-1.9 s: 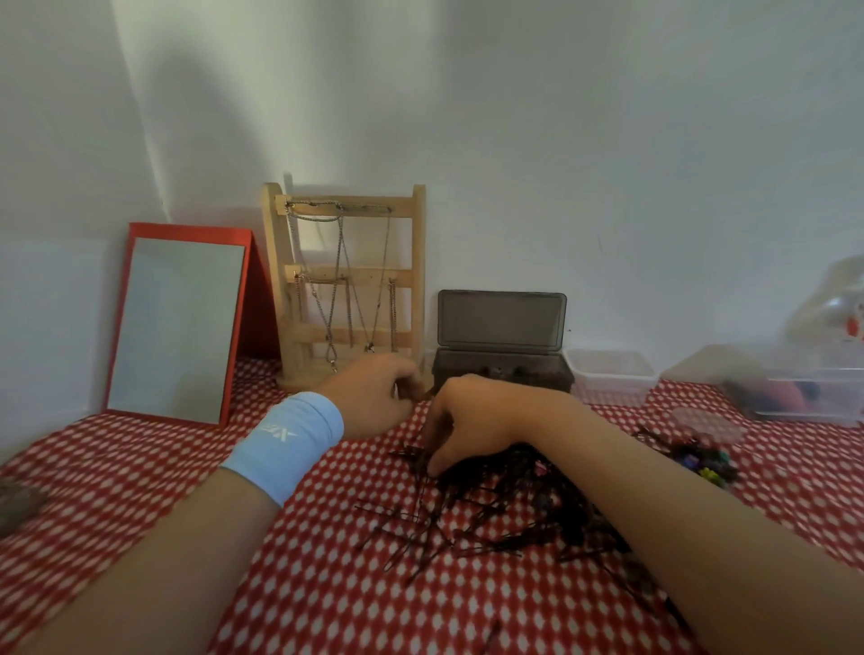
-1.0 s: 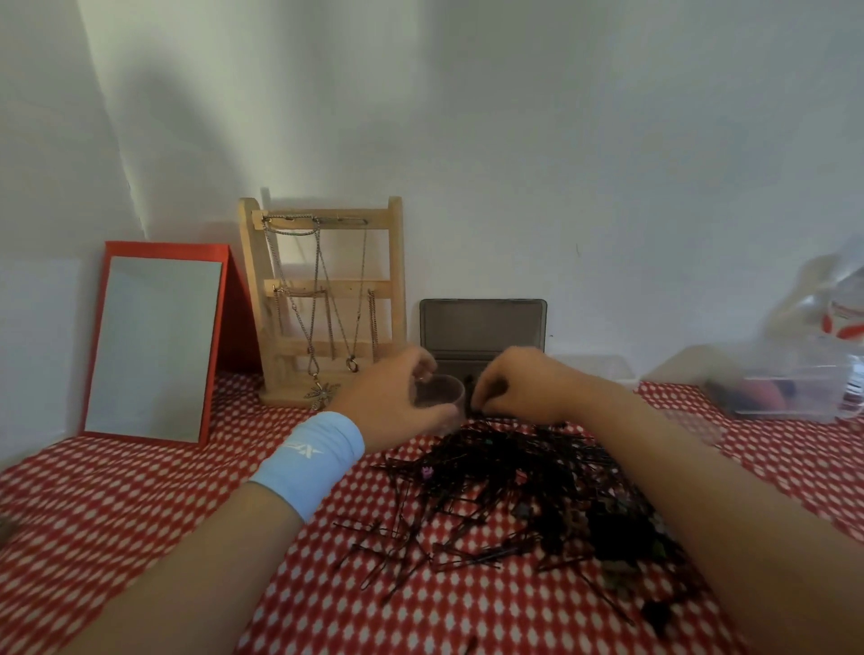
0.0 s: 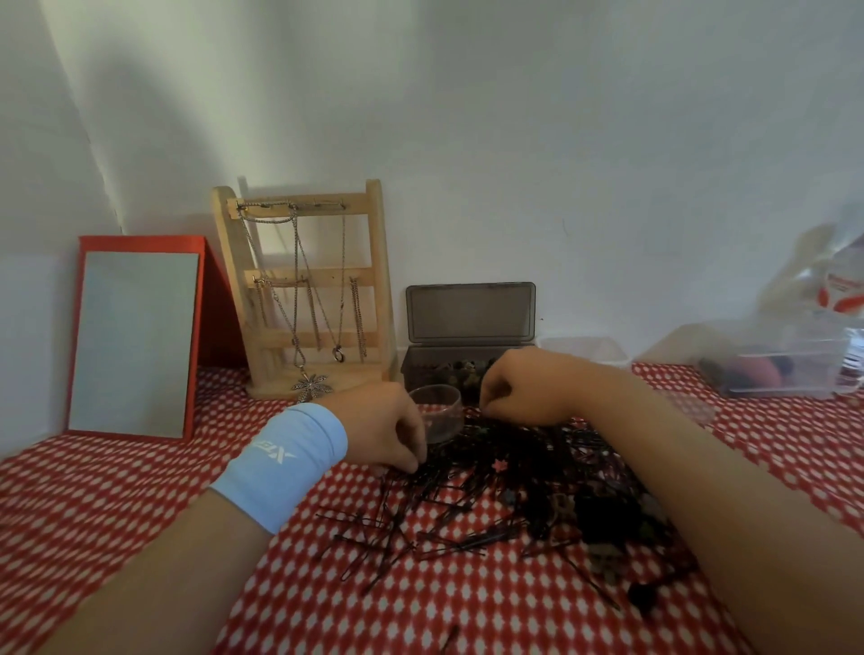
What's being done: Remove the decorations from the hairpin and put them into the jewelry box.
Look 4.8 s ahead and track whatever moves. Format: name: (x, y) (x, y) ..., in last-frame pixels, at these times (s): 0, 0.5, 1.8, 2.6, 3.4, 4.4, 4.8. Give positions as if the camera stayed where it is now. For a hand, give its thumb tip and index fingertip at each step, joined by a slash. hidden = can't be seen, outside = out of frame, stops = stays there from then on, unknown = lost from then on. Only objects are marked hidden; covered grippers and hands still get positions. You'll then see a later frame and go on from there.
small clear round container: (435, 412) (435, 412) (438, 412) hidden (437, 416) (494, 416) (519, 399)
left hand: (421, 460)/(429, 459) (417, 461)/(425, 456) (467, 401)/(447, 375) (479, 433)/(478, 419) (460, 343)/(466, 325) (494, 432)/(498, 377) (567, 487)/(547, 476)
right hand: (484, 409)/(478, 413) (474, 429)/(463, 428) (451, 374)/(466, 379) (491, 465)/(491, 453) (498, 501)/(497, 490) (560, 419)/(550, 419) (591, 490)/(569, 480)

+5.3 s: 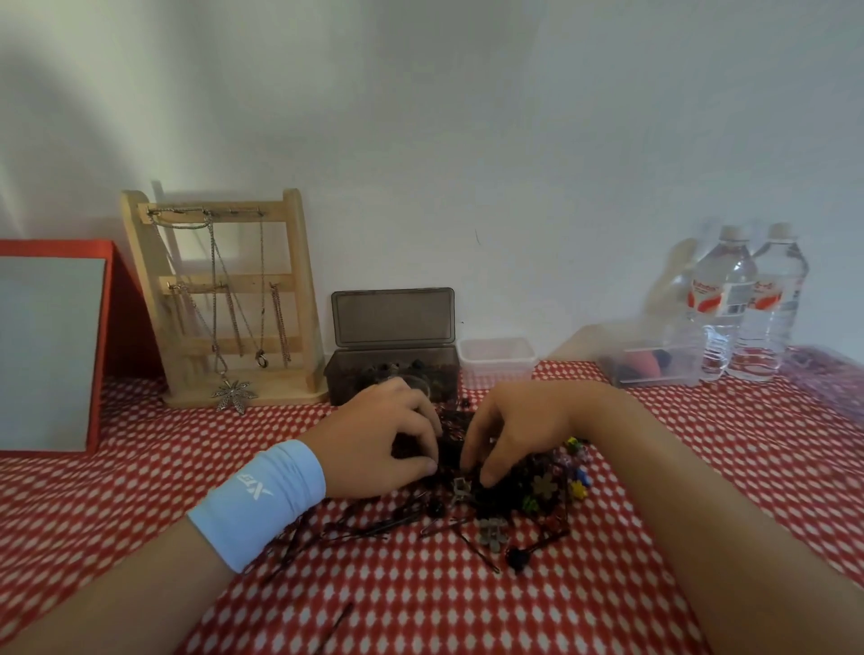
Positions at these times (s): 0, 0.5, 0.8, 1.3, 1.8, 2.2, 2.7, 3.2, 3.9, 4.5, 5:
left hand: (442, 462)/(438, 465) (425, 413)/(430, 403) (413, 413)/(430, 418) (378, 349)/(389, 333) (393, 349)/(411, 340) (453, 489)/(463, 480) (447, 481)/(453, 484) (435, 501)/(445, 493) (371, 343)/(376, 317) (406, 412)/(408, 378) (412, 385)/(424, 376)
right hand: (475, 476)/(456, 470) (467, 447)/(451, 448) (445, 487)/(430, 473) (438, 355)/(429, 353) (457, 342)/(444, 342) (461, 398)/(453, 396) (457, 399)/(437, 396) (465, 402)/(464, 398) (464, 398)/(438, 400) (437, 368)/(426, 365) (452, 385)/(439, 391)

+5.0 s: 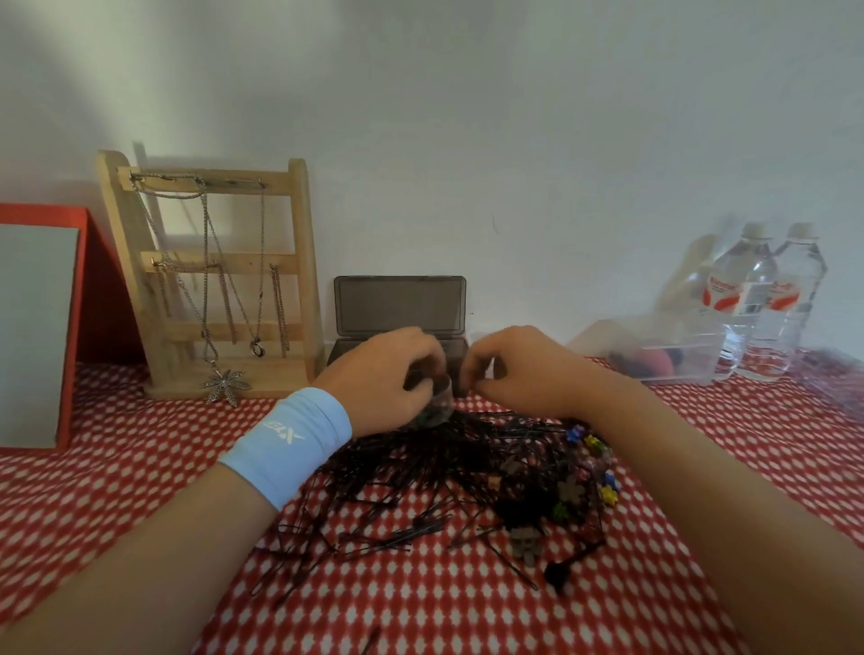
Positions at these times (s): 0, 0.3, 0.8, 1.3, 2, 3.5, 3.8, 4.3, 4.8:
left hand: (432, 382)/(445, 372) (490, 438)/(492, 436) (477, 421)/(487, 410) (430, 357)/(446, 370) (443, 385)/(445, 383) (404, 352)/(407, 354) (431, 370)/(438, 370) (499, 421)/(504, 420) (577, 412)/(579, 414)
right hand: (474, 383)/(460, 389) (512, 474)/(491, 464) (505, 463)/(482, 463) (486, 454)/(479, 457) (454, 374)/(454, 382) (421, 299)/(416, 301) (426, 328)/(427, 306) (551, 376)/(536, 376) (596, 408)/(561, 408)

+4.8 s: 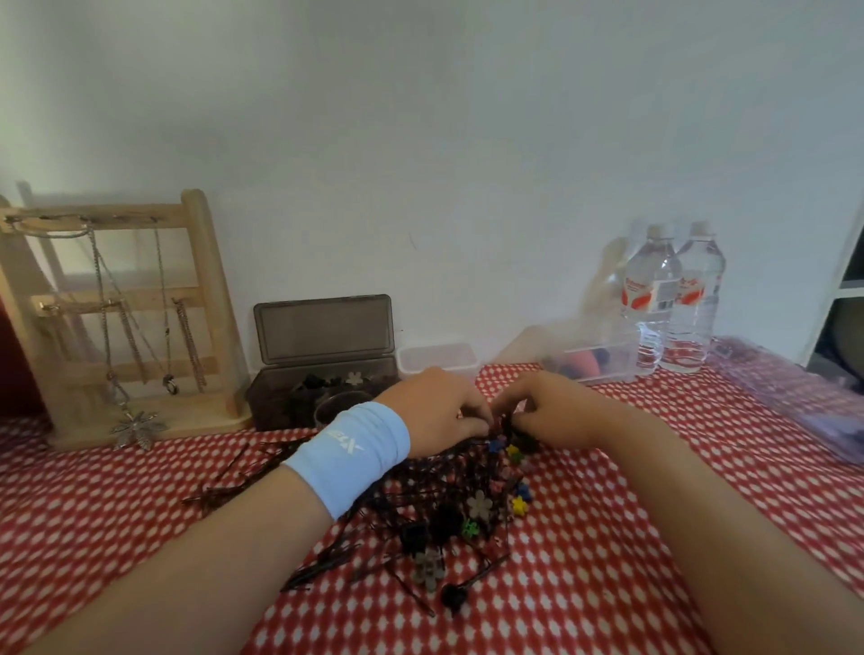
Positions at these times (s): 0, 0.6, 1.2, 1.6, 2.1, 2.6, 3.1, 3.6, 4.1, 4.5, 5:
small clear round container: (342, 409) (342, 409) (342, 409) (342, 409) (342, 409) (346, 417) (349, 425) (390, 417) (412, 419) (428, 421) (447, 422)
dark flower clip: hidden hidden hidden hidden (577, 449) (577, 449) (577, 449) (577, 449) (577, 449) (557, 431) (532, 410)
left hand: (490, 422)/(496, 423) (492, 417)/(488, 412) (504, 438)/(506, 436) (463, 396)/(466, 396) (387, 401)/(399, 387) (413, 437)/(418, 426) (361, 401)/(348, 391) (410, 422)/(387, 364) (500, 402)/(501, 380) (541, 439)/(550, 435) (497, 392)/(510, 391)
right hand: (516, 416)/(483, 419) (511, 412)/(514, 408) (535, 400)/(508, 406) (503, 422)/(497, 424) (498, 391)/(486, 381) (496, 380)/(476, 399) (485, 422)/(480, 420) (395, 383)/(398, 383) (524, 400)/(515, 414) (561, 447)/(546, 440) (527, 391)/(505, 409)

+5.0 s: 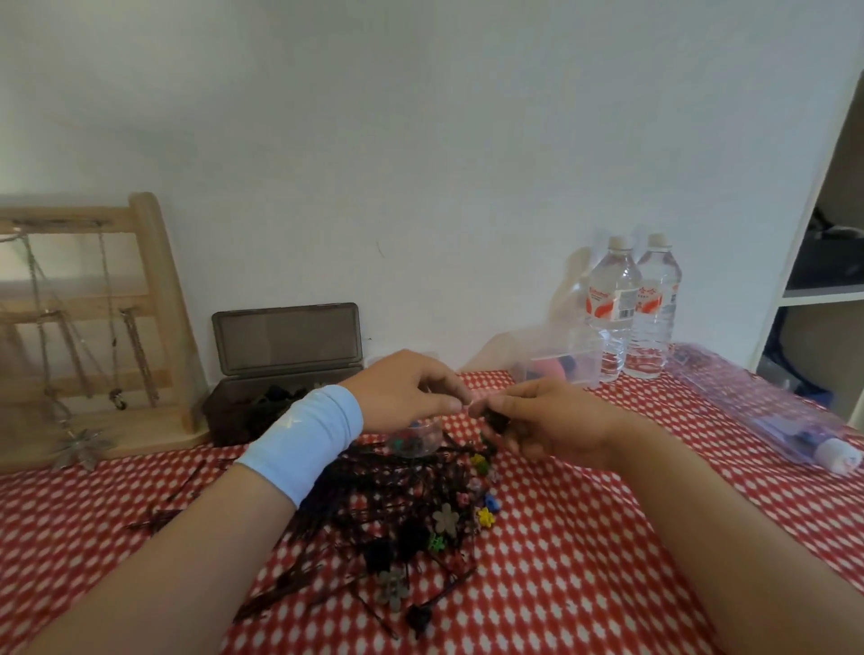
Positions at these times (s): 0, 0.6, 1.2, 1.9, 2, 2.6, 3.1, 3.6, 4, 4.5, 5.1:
dark flower clip: (497, 420) (317, 369) hidden hidden hidden hidden hidden hidden hidden hidden hidden
left hand: (462, 403)/(474, 401) (301, 352)/(310, 352) (401, 400)/(412, 391) (477, 457)/(491, 449) (476, 458)/(488, 453) (472, 457)/(480, 444) (447, 406)/(446, 397) (414, 431)/(413, 378) (425, 431)/(414, 358) (462, 441)/(464, 440) (459, 489)/(474, 488)
right hand: (492, 401)/(471, 419) (317, 360)/(313, 355) (463, 417)/(451, 414) (483, 450)/(473, 449) (487, 439)/(476, 438) (495, 434)/(465, 435) (475, 457)/(460, 448) (444, 410)/(434, 397) (427, 374)/(419, 366) (456, 431)/(462, 433) (483, 472)/(465, 455)

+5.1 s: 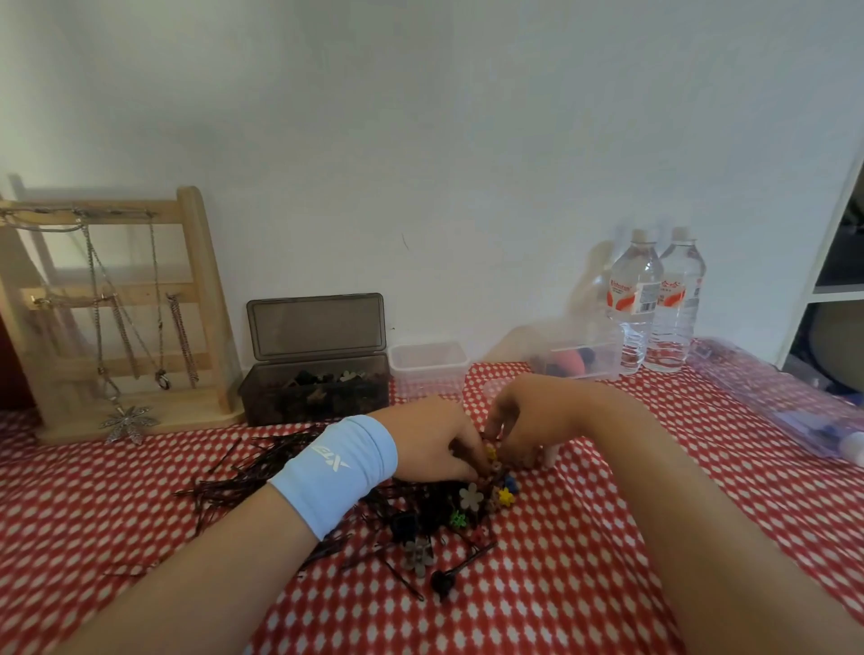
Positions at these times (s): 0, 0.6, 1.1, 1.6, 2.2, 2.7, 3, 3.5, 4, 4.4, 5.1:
gray flower clip: (470, 498) (470, 498) (470, 498) (478, 511) (461, 440) hidden hidden hidden hidden hidden hidden
left hand: (481, 469)/(495, 470) (448, 403)/(449, 402) (434, 388)/(438, 384) (487, 507)/(485, 496) (456, 439)/(463, 434) (360, 345)/(364, 338) (384, 365)/(386, 350) (459, 519)/(474, 507) (477, 489)/(474, 480) (475, 530)/(484, 520) (445, 424)/(454, 417)
right hand: (504, 455)/(487, 439) (446, 396)/(438, 348) (477, 421)/(468, 420) (482, 458)/(480, 458) (477, 429)/(463, 418) (423, 382)/(409, 360) (445, 388)/(432, 386) (486, 463)/(466, 457) (511, 487)/(485, 471) (512, 460)/(488, 441) (502, 467)/(482, 456)

